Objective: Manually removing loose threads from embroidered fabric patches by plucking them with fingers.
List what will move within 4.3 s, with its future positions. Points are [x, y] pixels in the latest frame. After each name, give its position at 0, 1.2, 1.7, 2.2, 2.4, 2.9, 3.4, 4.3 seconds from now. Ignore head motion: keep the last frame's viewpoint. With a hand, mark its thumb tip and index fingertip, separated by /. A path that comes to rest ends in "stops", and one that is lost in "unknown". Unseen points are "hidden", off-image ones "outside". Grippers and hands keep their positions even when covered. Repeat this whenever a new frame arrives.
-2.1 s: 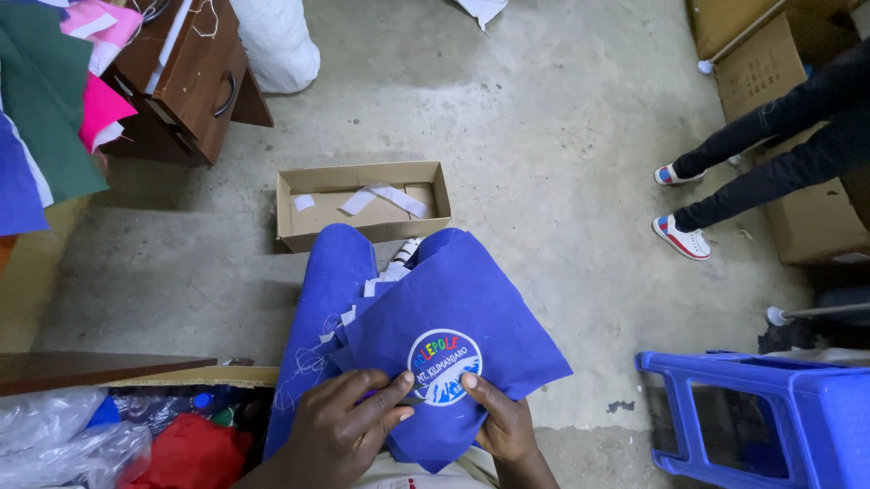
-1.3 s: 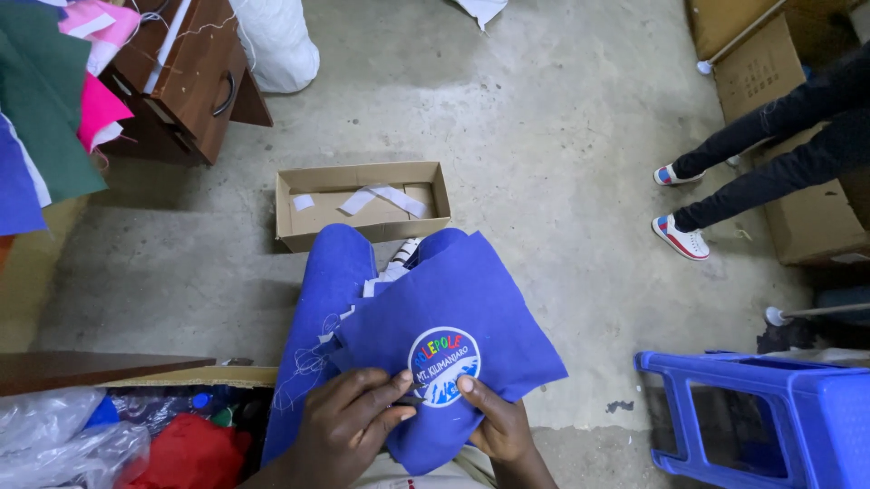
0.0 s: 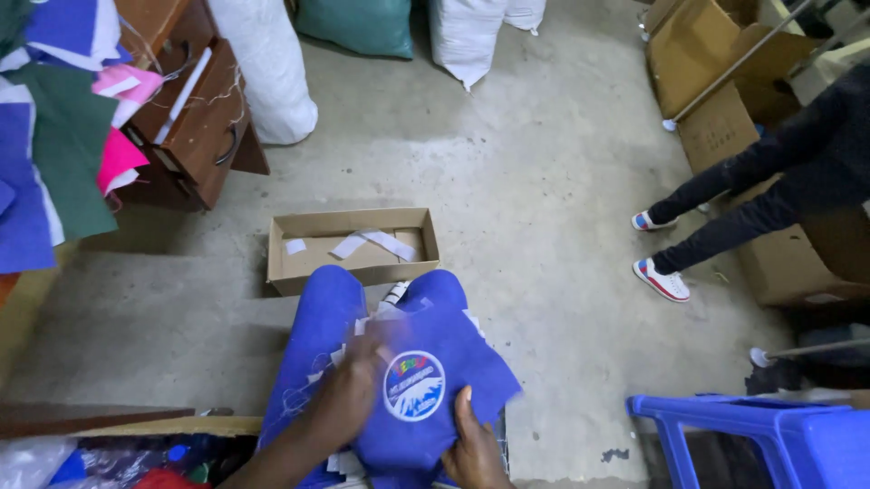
blue fabric patch with round embroidered logo: [419, 380] [325, 358] stops
blue fabric patch with round embroidered logo: hidden outside outside outside [328, 347] [415, 376] [400, 399] [401, 375]
small purple thread snips: hidden hidden outside [206, 345] [357, 376] [265, 347] [320, 371] [330, 390]
left hand: [351, 361]/[349, 300] outside outside outside [384, 392]/[375, 382] [283, 332]/[289, 316] [368, 384]/[328, 383] [364, 381]/[364, 364]

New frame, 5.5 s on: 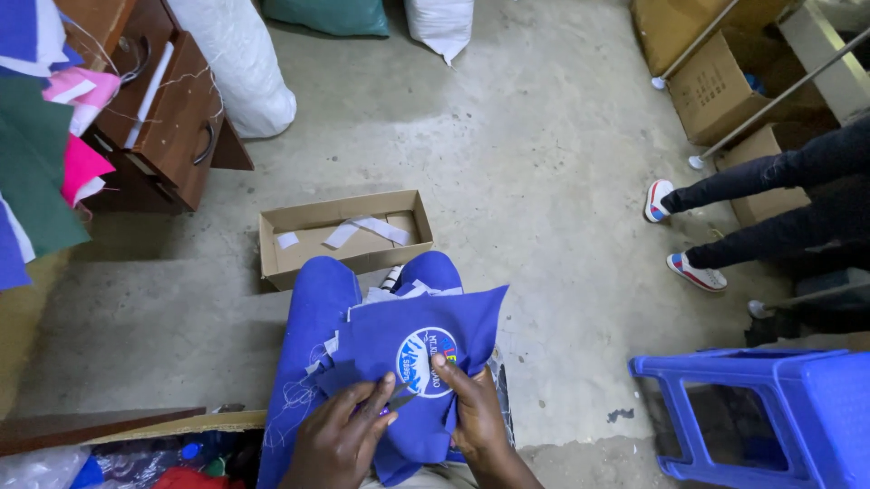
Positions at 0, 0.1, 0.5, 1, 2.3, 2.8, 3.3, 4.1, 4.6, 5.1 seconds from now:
blue fabric patch with round embroidered logo: [424, 364] [426, 368] [427, 371] [423, 376] [425, 389] [426, 391] [423, 392] [420, 393] [408, 385] [405, 385]
small purple thread snips: hidden hidden [402, 414] [391, 402] [385, 412] [384, 412] [392, 407] [376, 399] [403, 412] [404, 410]
right hand: [435, 435]/[429, 414] [436, 393]/[431, 373] [439, 369]/[433, 349] [433, 380]/[429, 349] [443, 400]/[432, 359] [443, 398]/[432, 362] [440, 401]/[432, 361] [452, 378]/[433, 354] [436, 371]/[425, 347] [430, 373]/[423, 345]

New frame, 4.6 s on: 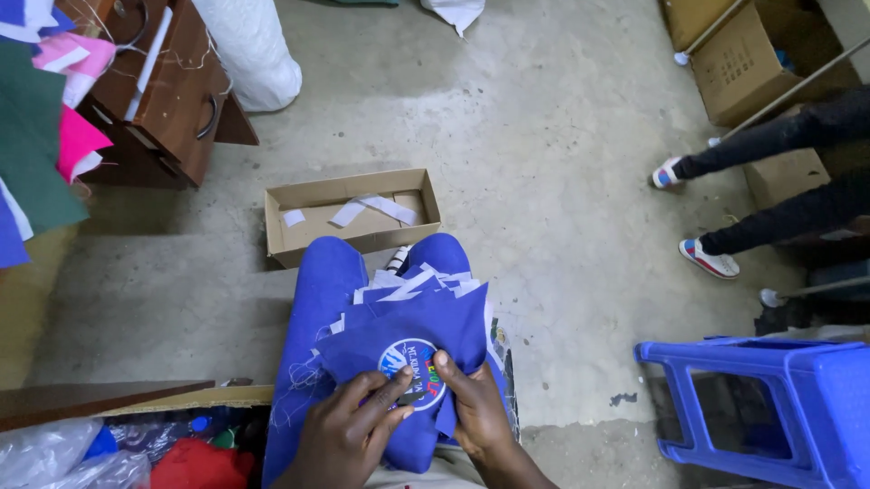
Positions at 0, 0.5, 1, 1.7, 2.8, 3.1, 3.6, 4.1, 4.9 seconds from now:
small purple thread snips: [406, 398] [407, 395] [404, 397] [404, 394] [403, 386] [408, 383] [403, 386] [400, 383] [395, 378]
left hand: [404, 414]/[408, 374] [401, 411]/[404, 375] [400, 413]/[401, 377] [403, 408]/[404, 373] [397, 405]/[399, 369] [393, 400]/[400, 374] [400, 401]/[398, 367] [394, 395]/[401, 366] [391, 395]/[391, 364]

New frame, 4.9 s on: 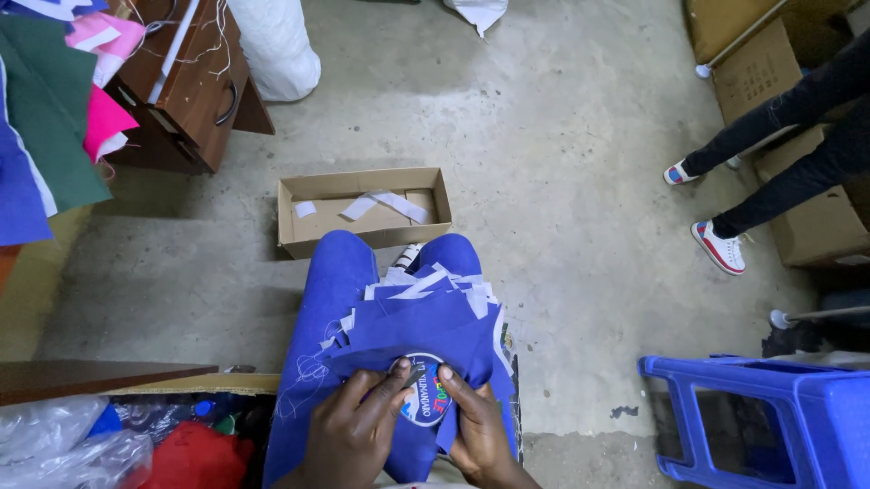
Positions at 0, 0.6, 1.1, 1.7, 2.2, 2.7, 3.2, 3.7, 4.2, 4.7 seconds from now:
left hand: [403, 397]/[405, 367] [404, 401]/[403, 370] [409, 402]/[406, 367] [402, 401]/[399, 367] [406, 392]/[402, 359] [396, 393]/[400, 371] [386, 388]/[392, 367] [394, 394]/[392, 356] [402, 391]/[394, 364] [391, 403]/[394, 364]
right hand: [443, 373]/[435, 344] [449, 370]/[436, 344] [452, 370]/[438, 342] [458, 368]/[440, 345] [456, 374]/[434, 356] [454, 375]/[426, 361] [450, 376]/[428, 360] [459, 373]/[435, 363] [443, 395]/[431, 373] [447, 382]/[441, 343]

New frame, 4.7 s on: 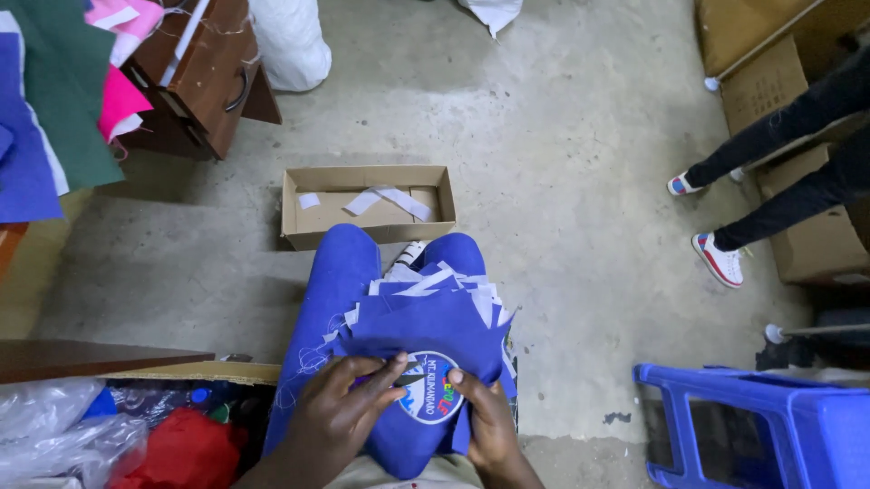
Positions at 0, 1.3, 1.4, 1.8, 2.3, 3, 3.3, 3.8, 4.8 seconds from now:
blue fabric patch with round embroidered logo: [430, 386] [437, 396] [436, 402] [434, 401] [434, 402] [436, 389] stops
left hand: [396, 397]/[403, 359] [406, 399]/[422, 373] [404, 399]/[420, 378] [395, 389]/[410, 364] [395, 387]/[414, 371] [404, 402]/[419, 367] stops
right hand: [452, 380]/[447, 341] [457, 365]/[447, 344] [455, 367]/[444, 344] [451, 372]/[448, 337] [451, 372]/[448, 336] [457, 361]/[457, 328] [458, 364]/[454, 336] [459, 367]/[462, 331] [456, 370]/[457, 345]

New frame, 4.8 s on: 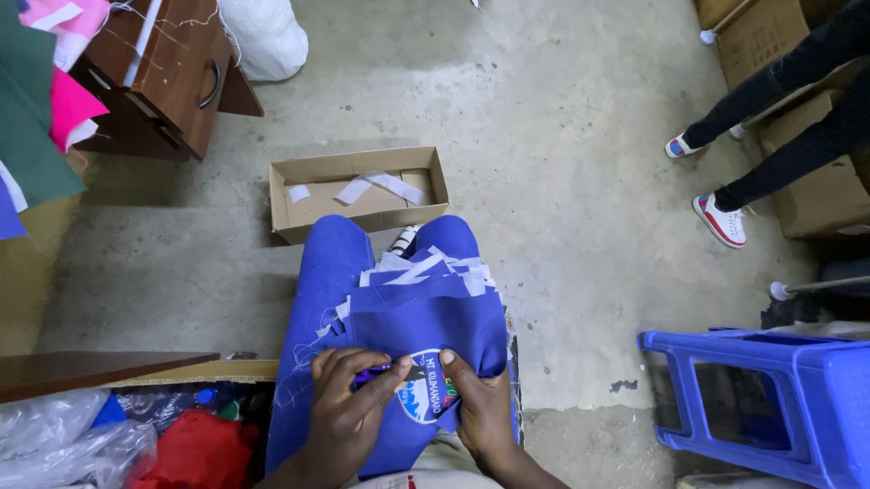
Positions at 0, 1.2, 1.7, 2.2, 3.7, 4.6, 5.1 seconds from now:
blue fabric patch with round embroidered logo: [426, 382] [425, 377] [426, 378] [425, 378] [428, 380] [426, 382] [414, 365]
left hand: [404, 387]/[409, 361] [401, 389]/[410, 358] [399, 389]/[409, 358] [399, 388]/[410, 359] [399, 390]/[412, 360] [405, 385]/[411, 363] [391, 430]/[400, 407]
right hand: [447, 359]/[446, 334] [448, 364]/[445, 347] [449, 362]/[455, 334] [448, 366]/[443, 355] [453, 365]/[450, 349] [446, 364]/[442, 340] [465, 326]/[438, 331]

